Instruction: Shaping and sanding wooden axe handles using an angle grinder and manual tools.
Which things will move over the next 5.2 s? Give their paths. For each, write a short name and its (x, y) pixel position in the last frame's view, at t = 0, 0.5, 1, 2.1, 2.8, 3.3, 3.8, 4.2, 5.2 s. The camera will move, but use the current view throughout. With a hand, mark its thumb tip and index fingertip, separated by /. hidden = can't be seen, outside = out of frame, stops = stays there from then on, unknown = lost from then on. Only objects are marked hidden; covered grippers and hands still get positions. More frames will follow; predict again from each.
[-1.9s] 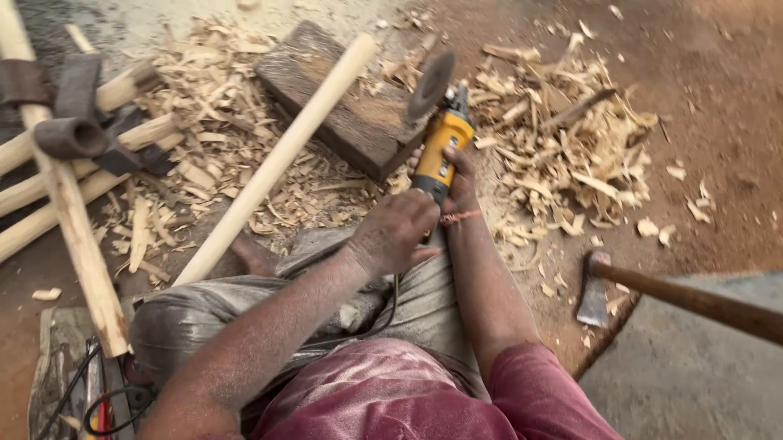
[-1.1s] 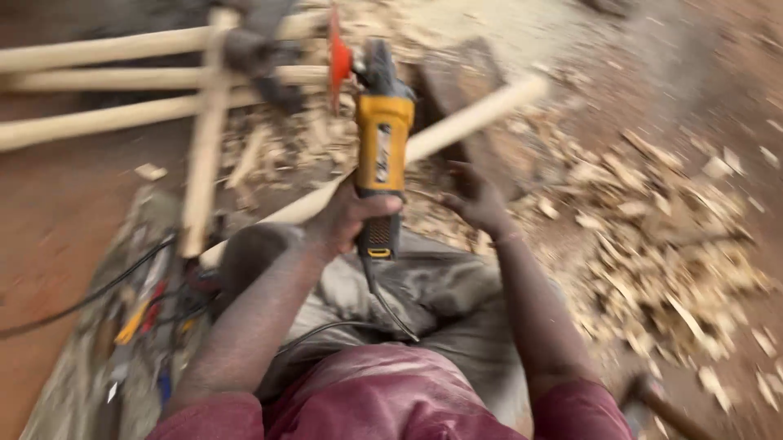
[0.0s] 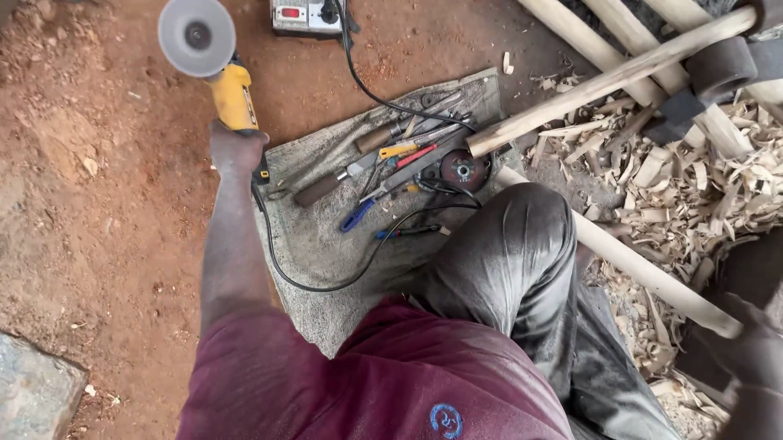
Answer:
smooth pale wooden handle: (636, 266) (641, 283) (681, 357) (633, 427) (613, 431) (620, 423) (624, 415) outside outside
loose iron axe head: (744, 66) (744, 66) (744, 66) (744, 66) (694, 164) (723, 180) (740, 172) (707, 197) (732, 220)
left hand: (261, 137)/(227, 127) (261, 139)/(228, 128) (273, 135)/(236, 125) (663, 142)/(681, 76) (686, 154)/(687, 116) (720, 139)/(761, 145) (725, 132)/(780, 132) (757, 186)/(710, 148) (735, 167)/(763, 183)
right hand: (702, 327)/(732, 303) (687, 352)/(718, 350) (633, 417)/(631, 415) outside/(608, 423) outside/(589, 419) outside/(592, 426) outside/(594, 433) outside outside

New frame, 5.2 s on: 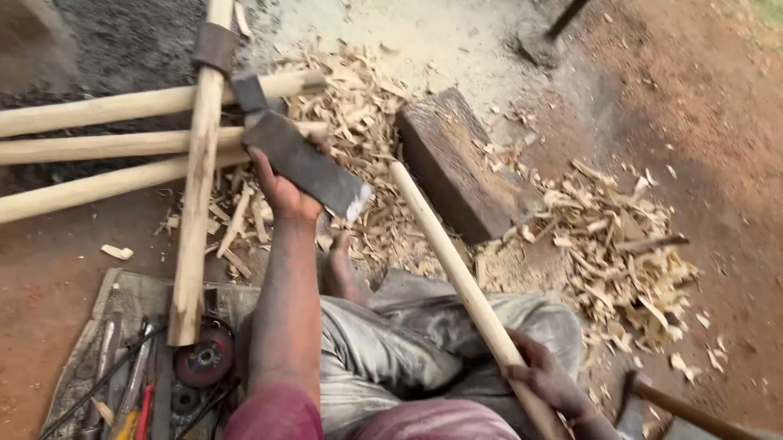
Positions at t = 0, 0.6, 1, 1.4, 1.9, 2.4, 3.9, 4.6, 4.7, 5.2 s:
smooth pale wooden handle: (477, 306) (423, 258) (417, 271) (424, 273) (370, 194) (380, 182) (406, 147) (440, 173) (415, 161) (392, 143)
loose iron axe head: (306, 165) (280, 149) (293, 148) (319, 153) (354, 167) (382, 187) (404, 189) (439, 219) (446, 249) (450, 269)
left hand: (251, 149)/(288, 122) (240, 134)/(266, 124) (245, 143)/(250, 129) (288, 130)/(277, 114) (331, 147)/(329, 129) (360, 162)/(375, 132) (393, 146)/(412, 149) (437, 194)/(448, 171) (465, 228)/(440, 174) (468, 247)/(436, 202)
right hand: (507, 370)/(503, 330) (503, 391)/(499, 338) (507, 403)/(501, 355) (504, 385)/(498, 332) (410, 286)/(414, 225) (425, 314)/(401, 288) (435, 273)/(412, 257) (557, 328)/(466, 280) (483, 328)/(438, 275) (450, 337)/(454, 276)

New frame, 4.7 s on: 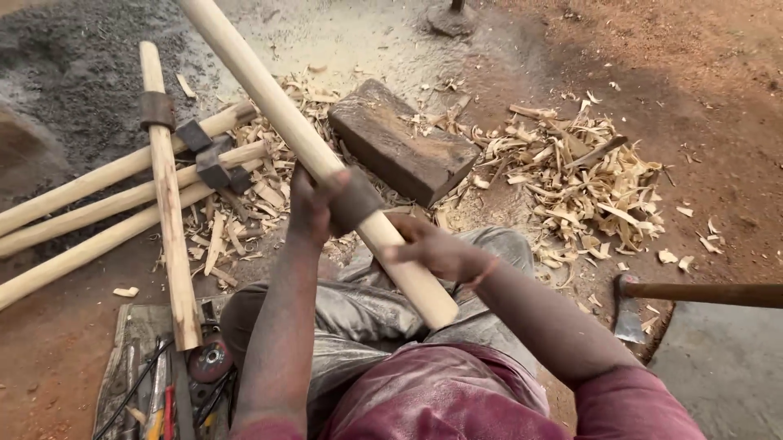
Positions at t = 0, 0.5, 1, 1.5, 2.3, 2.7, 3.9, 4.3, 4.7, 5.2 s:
yellow angle grinder: hidden hidden hidden hidden hidden hidden outside (125, 427) (273, 186) (404, 145)
smooth pale wooden handle: (306, 144) (296, 140) (319, 147) (371, 209) (429, 171) (372, 181) (358, 150) stops
loose iron axe head: (351, 200) (368, 218) (384, 216) (330, 187) (255, 227) (263, 222) (268, 198) stops
left hand: (339, 174)/(331, 148) (362, 192)/(340, 171) (373, 200)/(355, 164) (319, 177)/(307, 163) (272, 191)/(264, 197) (289, 191)/(277, 199) outside unknown
right hand: (389, 249)/(365, 227) (394, 275)/(387, 227) (423, 290)/(413, 248) (539, 294)/(533, 266) (520, 140)/(509, 134) (453, 128)/(443, 120) (421, 197)/(418, 171) (366, 245)/(352, 210) (372, 289)/(365, 261) (426, 236)/(429, 214)

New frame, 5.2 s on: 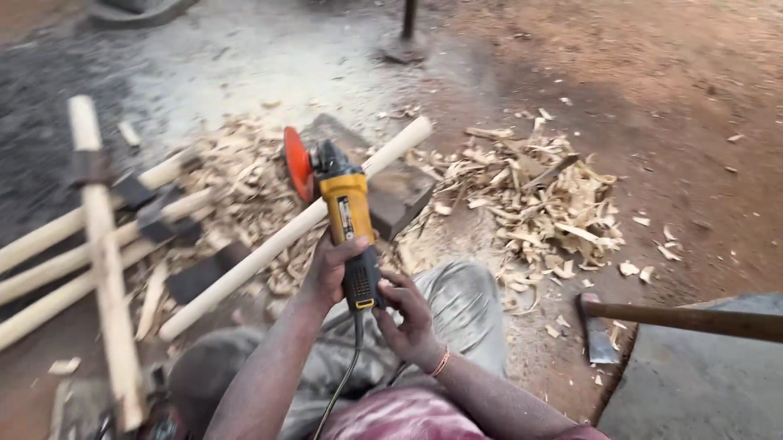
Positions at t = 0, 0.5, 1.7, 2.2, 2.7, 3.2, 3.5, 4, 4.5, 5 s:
yellow angle grinder: (347, 214) (378, 191) (399, 184) (403, 167) (401, 172) (395, 180) (364, 200) (391, 172) (401, 157) (389, 169)
smooth pale wooden handle: (297, 229) (297, 229) (266, 253) (261, 266) stops
left hand: (363, 242)/(369, 230) (389, 215)/(394, 205) (282, 264)/(276, 248) (284, 277)/(278, 259) stops
right hand: (378, 308)/(379, 286) (411, 246)/(409, 221) (402, 208)/(405, 178) (398, 194)/(404, 171) (400, 199)/(400, 177) (397, 207)/(401, 181) (370, 222)/(369, 195) (391, 197)/(396, 175) (395, 182)/(397, 162) (387, 198)/(388, 169)

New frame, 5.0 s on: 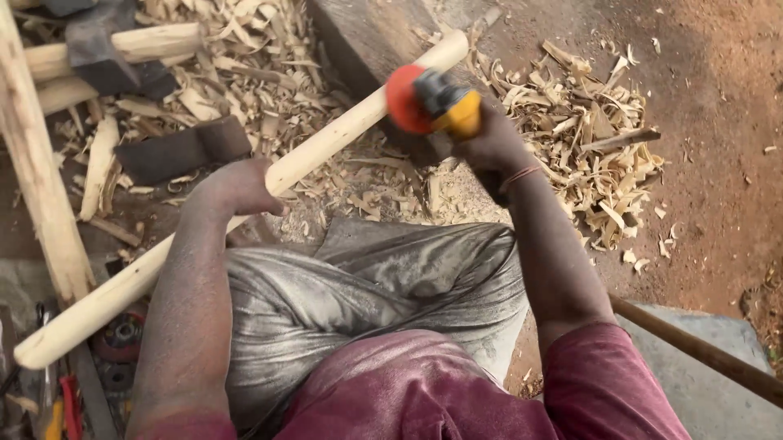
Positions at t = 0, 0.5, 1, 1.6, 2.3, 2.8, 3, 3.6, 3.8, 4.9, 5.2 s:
yellow angle grinder: (460, 115) (409, 142) (393, 152) (412, 137) (371, 163) (422, 123) (384, 156) (368, 157) (456, 99) (431, 117) (484, 97)
smooth pale wooden handle: (247, 196) (244, 196) (243, 196) (240, 199) (271, 177) (257, 184) (260, 179) (257, 180) (258, 185) (253, 186) (272, 163)
left hand: (282, 215)/(271, 182) (268, 218)/(261, 182) (278, 217)/(269, 180) (268, 216)/(263, 187) (264, 215)/(255, 175) (269, 211)/(258, 180) (277, 213)/(265, 181) (272, 217)/(258, 178) (272, 214)/(264, 171) (267, 212)/(263, 186) (261, 203)/(253, 171)
right hand: (445, 155)/(455, 110) (412, 181)/(408, 138) (405, 185)/(402, 144) (412, 169)/(414, 128) (388, 195)/(383, 146) (409, 153)/(420, 110) (399, 186)/(396, 142) (388, 190)/(375, 133) (436, 133)/(449, 95) (422, 151)/(425, 105) (471, 135)/(479, 96)

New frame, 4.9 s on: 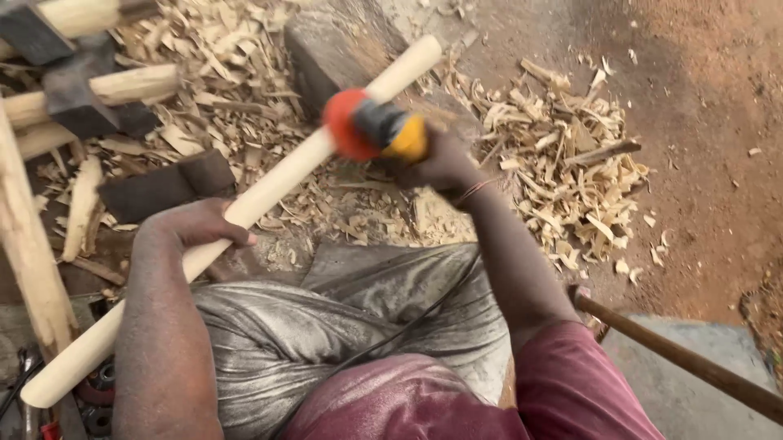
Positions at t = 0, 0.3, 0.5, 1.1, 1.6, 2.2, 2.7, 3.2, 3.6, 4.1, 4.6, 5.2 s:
yellow angle grinder: (407, 139) (458, 118) (400, 145) (361, 178) (359, 177) (374, 161) (494, 108) (404, 140) (422, 106) (441, 100) (468, 91) (483, 103)
smooth pale wooden handle: (236, 218) (254, 194) (266, 189) (268, 185) (266, 184) (269, 184) (235, 196) (232, 216) (229, 211) (232, 216) (242, 210) (233, 211)
left hand: (250, 243)/(247, 217) (245, 234)/(236, 203) (248, 238)/(235, 212) (251, 243)/(242, 207) (253, 243)/(242, 206) (256, 233)/(252, 211) (254, 219)/(241, 192) (242, 235)/(240, 206) (243, 237)/(239, 209) (246, 243)/(243, 218) (256, 236)/(240, 202) (256, 225)/(246, 190)
right hand: (401, 173)/(401, 128) (448, 155)/(454, 116) (402, 184)/(401, 134) (375, 215)/(363, 169) (369, 215)/(362, 172) (382, 192)/(379, 124) (475, 138)/(489, 115) (403, 171)/(405, 123) (416, 140)/(426, 105) (434, 130)/(443, 99) (459, 127)/(468, 98) (472, 136)/(484, 104)

